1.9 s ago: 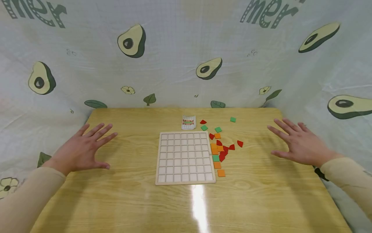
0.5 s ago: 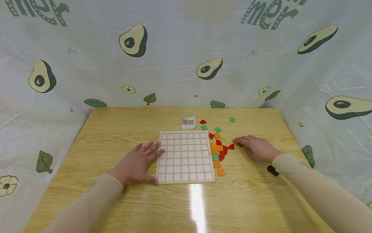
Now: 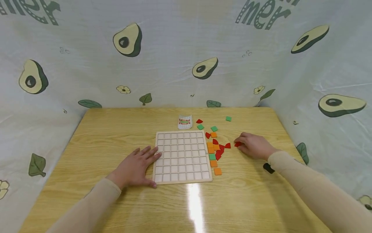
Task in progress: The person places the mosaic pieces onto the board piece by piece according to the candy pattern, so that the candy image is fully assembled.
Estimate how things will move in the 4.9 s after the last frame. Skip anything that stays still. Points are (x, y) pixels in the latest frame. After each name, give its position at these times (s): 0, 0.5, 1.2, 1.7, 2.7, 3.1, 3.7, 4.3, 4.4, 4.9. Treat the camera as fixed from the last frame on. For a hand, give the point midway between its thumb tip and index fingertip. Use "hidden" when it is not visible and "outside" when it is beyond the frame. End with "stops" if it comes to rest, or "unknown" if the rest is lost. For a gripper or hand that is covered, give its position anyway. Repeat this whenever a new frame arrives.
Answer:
red quarter-circle mosaic piece: (238, 144) (238, 145) (237, 145) (228, 139) (235, 144) stops
right hand: (240, 147) (241, 147) (241, 147) (231, 141) (239, 143) (237, 147) stops

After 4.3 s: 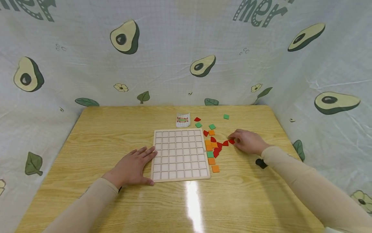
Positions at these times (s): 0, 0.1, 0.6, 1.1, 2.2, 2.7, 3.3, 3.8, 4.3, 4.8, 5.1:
red quarter-circle mosaic piece: (231, 141) (233, 141) (233, 143) (234, 142) (235, 144) (234, 144) (234, 142) (231, 139) (186, 135) (159, 142) (158, 144)
right hand: (234, 142) (234, 143) (236, 145) (235, 143) (237, 147) (237, 146) (235, 145) (231, 141) (186, 137) (157, 144) (156, 146)

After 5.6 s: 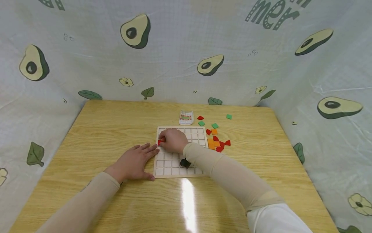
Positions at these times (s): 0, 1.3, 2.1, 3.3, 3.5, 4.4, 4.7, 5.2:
red quarter-circle mosaic piece: (228, 143) (228, 144) (229, 144) (170, 141) stops
right hand: (160, 143) (231, 146) (232, 146) (171, 142) (168, 144) (171, 142) (202, 133) (226, 141)

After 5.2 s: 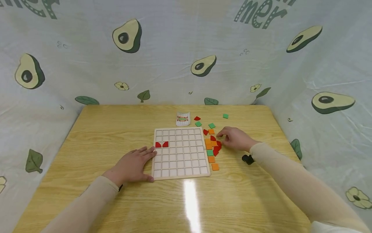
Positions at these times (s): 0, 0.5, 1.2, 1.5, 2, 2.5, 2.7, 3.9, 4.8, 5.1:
orange square mosaic piece: (211, 131) (211, 131) (211, 132) (211, 132) (214, 132) (199, 132) (186, 136) (171, 145) stops
right hand: (222, 140) (213, 132) (213, 133) (213, 133) (216, 133) (200, 134) (186, 137) (172, 145) (216, 144) (215, 144)

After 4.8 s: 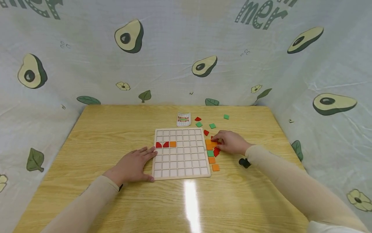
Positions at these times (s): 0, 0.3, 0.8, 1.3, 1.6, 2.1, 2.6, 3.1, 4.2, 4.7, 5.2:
orange square mosaic piece: (214, 144) (214, 144) (216, 143) (217, 143) (217, 143) (217, 143) (217, 143) (217, 141) (179, 143) stops
right hand: (216, 144) (216, 144) (217, 144) (219, 144) (219, 144) (218, 144) (219, 144) (218, 143) (179, 144) (179, 145) (198, 137)

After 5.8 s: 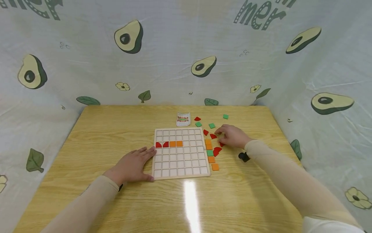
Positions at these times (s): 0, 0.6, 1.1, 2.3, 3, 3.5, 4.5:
right hand: (219, 138) (214, 138) (214, 139) (210, 135) (209, 135) (209, 134) (217, 138)

